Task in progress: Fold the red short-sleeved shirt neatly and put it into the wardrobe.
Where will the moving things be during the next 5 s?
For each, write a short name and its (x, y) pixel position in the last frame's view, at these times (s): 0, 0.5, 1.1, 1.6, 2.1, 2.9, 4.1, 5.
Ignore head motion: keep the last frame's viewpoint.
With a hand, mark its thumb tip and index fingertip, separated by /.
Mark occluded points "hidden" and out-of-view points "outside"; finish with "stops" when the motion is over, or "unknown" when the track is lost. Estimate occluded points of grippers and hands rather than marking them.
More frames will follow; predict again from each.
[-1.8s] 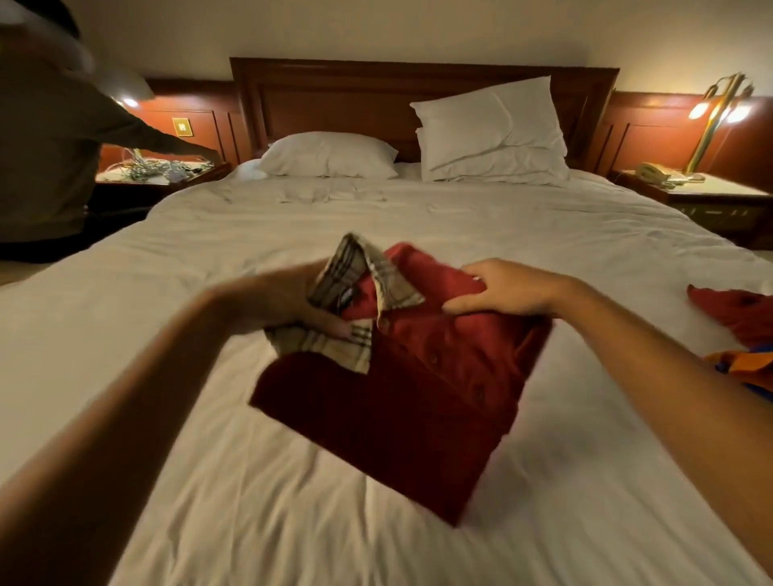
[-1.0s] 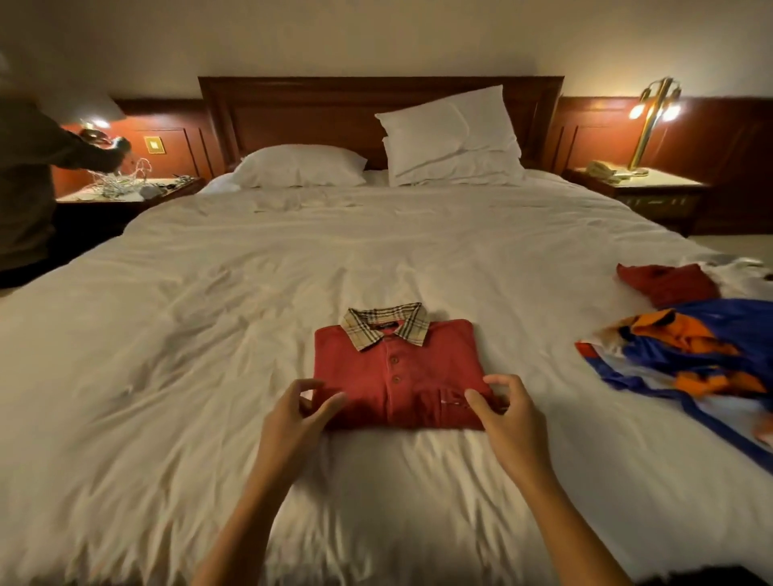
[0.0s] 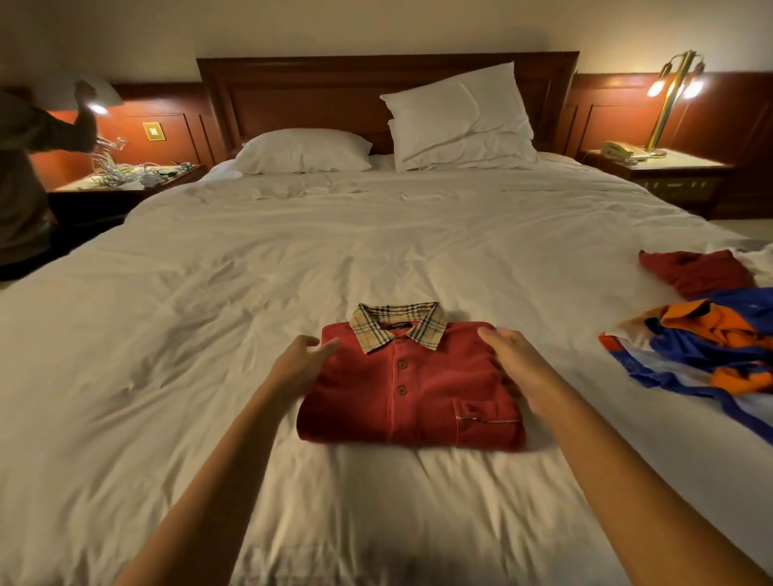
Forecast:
left hand: (338, 338)/(319, 341) (338, 320)/(330, 318) (371, 340)/(342, 325) (340, 318)/(340, 331) (366, 304)/(364, 322) (347, 319)/(342, 322) (320, 378)/(301, 415) (376, 333)/(373, 333)
right hand: (478, 328)/(483, 336) (477, 318)/(480, 307) (432, 337)/(455, 324) (452, 314)/(466, 328) (430, 304)/(439, 322) (456, 318)/(459, 318) (467, 397)/(482, 396) (431, 335)/(441, 337)

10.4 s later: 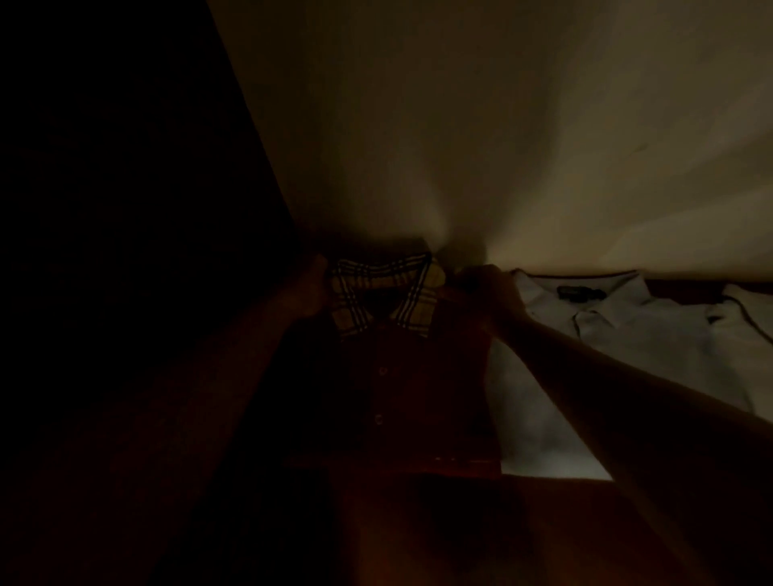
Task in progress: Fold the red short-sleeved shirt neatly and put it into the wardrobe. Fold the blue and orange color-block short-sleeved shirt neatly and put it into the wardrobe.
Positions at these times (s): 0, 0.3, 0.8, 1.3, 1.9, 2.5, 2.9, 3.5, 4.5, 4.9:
left hand: (343, 292)/(338, 276) (344, 271)/(338, 241) (377, 328)/(356, 296) (363, 333)/(357, 325) (327, 115)/(288, 129) unknown
right hand: (439, 291)/(446, 290) (445, 292)/(446, 269) (414, 341)/(427, 305) (431, 343)/(437, 332) (528, 66)/(567, 86) unknown

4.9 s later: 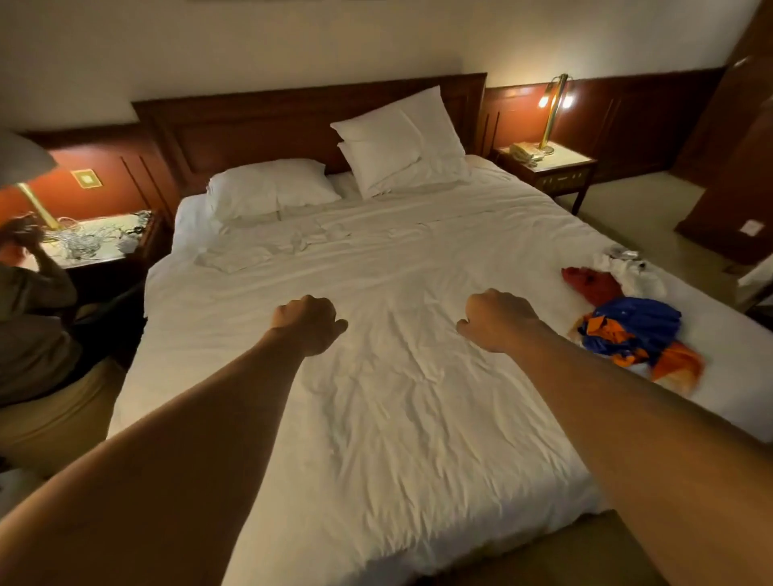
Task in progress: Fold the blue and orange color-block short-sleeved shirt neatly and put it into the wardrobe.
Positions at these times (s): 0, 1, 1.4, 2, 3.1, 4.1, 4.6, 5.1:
blue and orange shirt: (634, 336) (634, 336) (641, 343) (545, 240) (515, 368) (577, 393) (547, 359) (541, 385)
left hand: (344, 317)/(326, 327) (577, 289)/(559, 297) (604, 320)/(598, 326) (493, 175)/(489, 187) (506, 395)/(507, 395) (515, 367)/(521, 372) (465, 313)/(463, 316) (459, 354)/(452, 358)
right hand: (462, 317)/(478, 319) (628, 291)/(637, 294) (625, 326)/(624, 325) (523, 184)/(521, 200) (533, 392)/(535, 383) (576, 367)/(591, 363) (554, 301)/(561, 306) (560, 334)/(564, 328)

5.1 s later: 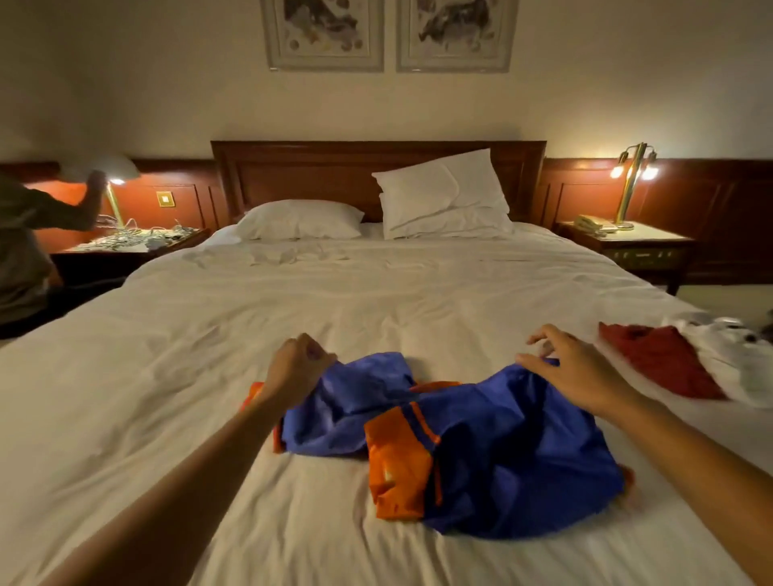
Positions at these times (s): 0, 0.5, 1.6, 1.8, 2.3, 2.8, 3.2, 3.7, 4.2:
blue and orange shirt: (453, 441) (450, 442) (379, 339) (394, 391) (399, 442) (388, 375) (352, 310) (324, 225) (362, 293)
left hand: (335, 356)/(323, 360) (368, 369)/(365, 379) (252, 157)/(261, 168) (355, 227)/(365, 217) (368, 396)/(355, 397) (322, 290)/(323, 292) (274, 134)/(251, 167) outside (233, 166)/(225, 194)
right hand: (517, 360)/(529, 354) (493, 433)/(506, 423) (443, 261)/(446, 273) (481, 363)/(492, 369) (397, 396)/(399, 372) (365, 300)/(412, 298) (383, 186)/(431, 176) outside/(399, 15) (432, 196)/(457, 210)

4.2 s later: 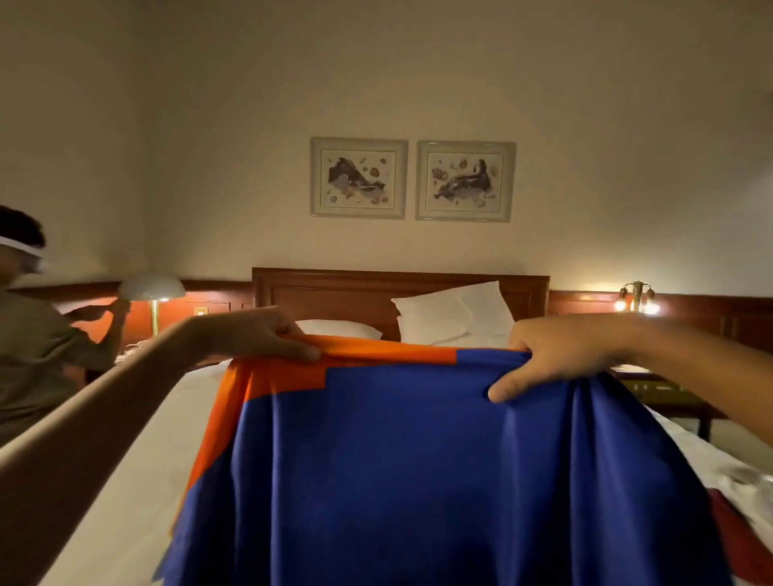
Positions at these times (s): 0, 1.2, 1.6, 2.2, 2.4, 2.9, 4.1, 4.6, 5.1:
blue and orange shirt: (423, 477) (407, 534) (407, 543) (390, 556) (391, 556) (415, 584) outside outside (397, 561)
left hand: (319, 355)/(306, 371) outside/(246, 581) (242, 576)/(210, 557) outside/(176, 578) outside/(335, 581) outside outside outside outside
right hand: (485, 402)/(502, 407) outside outside outside outside outside outside outside outside

